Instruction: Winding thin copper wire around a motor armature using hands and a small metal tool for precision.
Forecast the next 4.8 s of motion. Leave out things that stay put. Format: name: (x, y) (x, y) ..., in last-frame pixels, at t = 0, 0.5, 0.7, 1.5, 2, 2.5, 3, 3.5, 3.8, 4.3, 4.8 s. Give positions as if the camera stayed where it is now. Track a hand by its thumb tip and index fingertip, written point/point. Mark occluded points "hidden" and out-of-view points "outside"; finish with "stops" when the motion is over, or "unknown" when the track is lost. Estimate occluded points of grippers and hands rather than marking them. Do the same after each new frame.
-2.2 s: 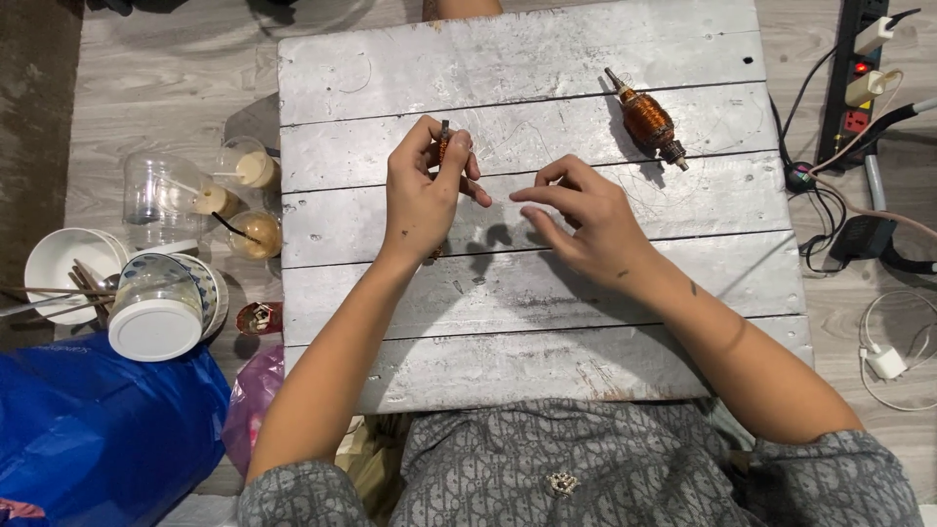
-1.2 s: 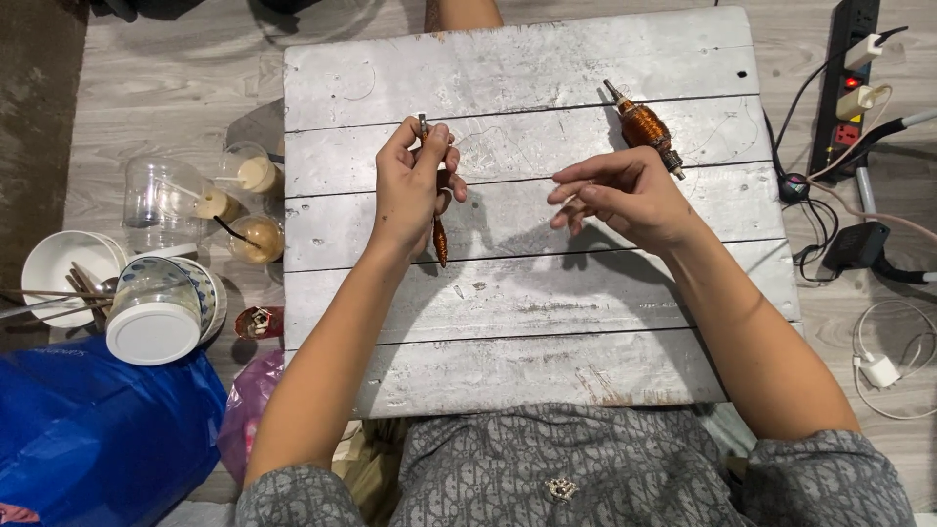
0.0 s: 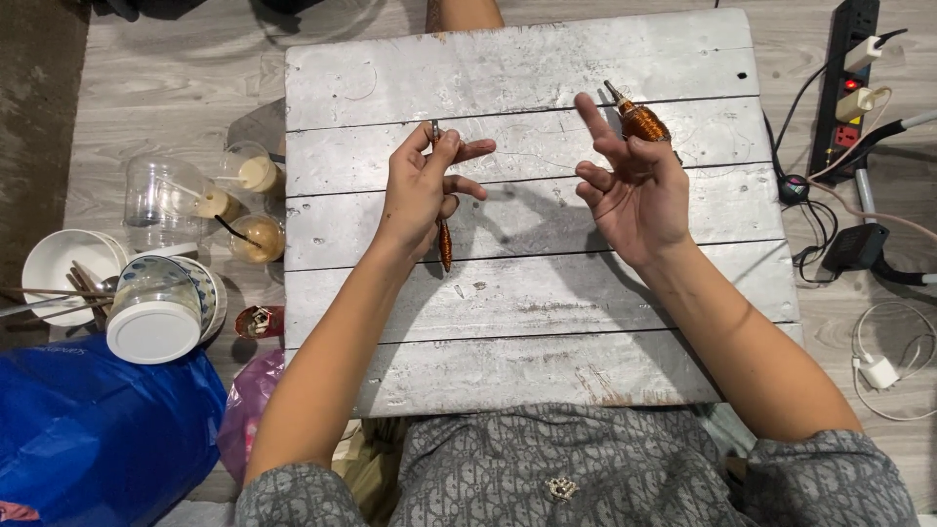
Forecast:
thin metal rod wound with copper wire: (441, 202) (441, 198) (442, 196) (436, 202) (428, 201) (431, 201) (441, 205) (433, 203) (433, 205) (432, 129) (462, 202)
left hand: (454, 134)/(454, 151) (450, 129)/(444, 149) (449, 130)/(448, 147) (443, 130)/(443, 147) (413, 126)/(422, 138) (421, 126)/(431, 134) (437, 132)/(445, 139) (432, 133)/(438, 141) (434, 137)/(440, 145) (444, 138)/(453, 149) (519, 201)/(523, 203)
right hand: (636, 143)/(599, 148) (619, 147)/(613, 121) (632, 119)/(624, 166) (594, 140)/(609, 119) (582, 197)/(577, 200) (575, 171)/(596, 101) (628, 128)/(615, 125) (550, 253)/(553, 252) (538, 246)/(547, 241) (573, 188)/(571, 175) (522, 218)/(518, 176)

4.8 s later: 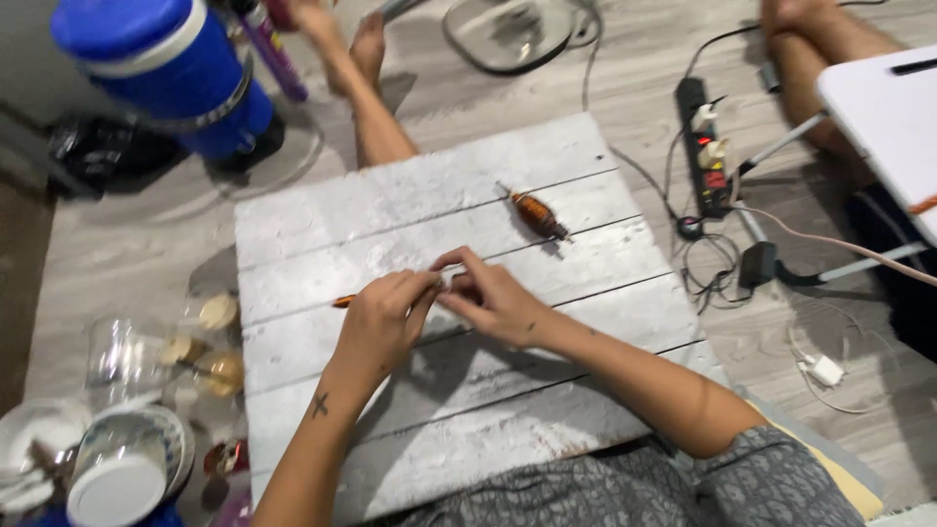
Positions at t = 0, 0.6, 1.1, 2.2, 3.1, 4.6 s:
thin metal rod wound with copper wire: (388, 294) (427, 299) (397, 316) (418, 299) (411, 290) (420, 309)
right hand: (443, 299)/(434, 265) (461, 283)/(460, 299) (465, 289)/(457, 286) (468, 279)/(463, 282) (452, 292)/(451, 290) (449, 296)/(453, 307)

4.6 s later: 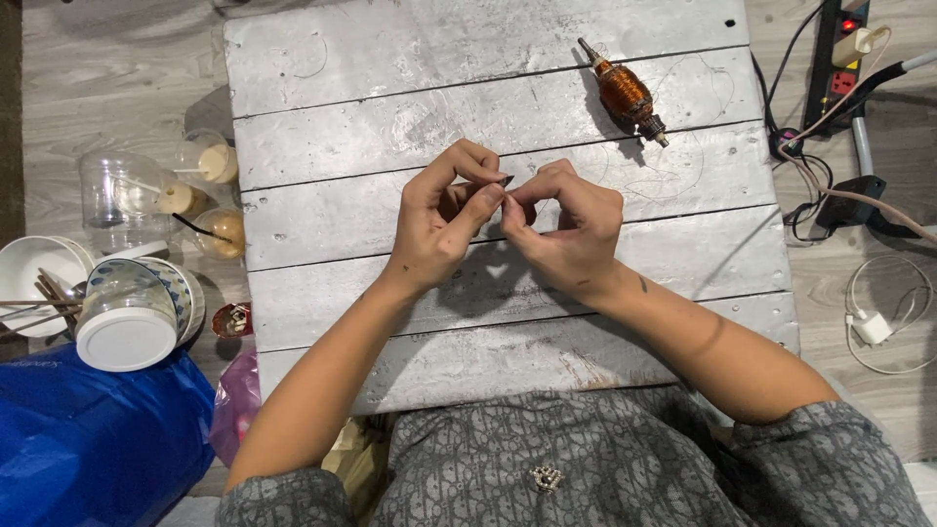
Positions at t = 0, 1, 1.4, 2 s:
thin metal rod wound with copper wire: (468, 202) (469, 220) (460, 212) (452, 218)
left hand: (494, 183)/(502, 180) (490, 198)/(491, 196) (481, 183)/(484, 184) (483, 175)/(481, 176)
right hand: (506, 190)/(510, 205) (511, 180)/(518, 191) (524, 176)/(527, 189) (513, 191)/(497, 189)

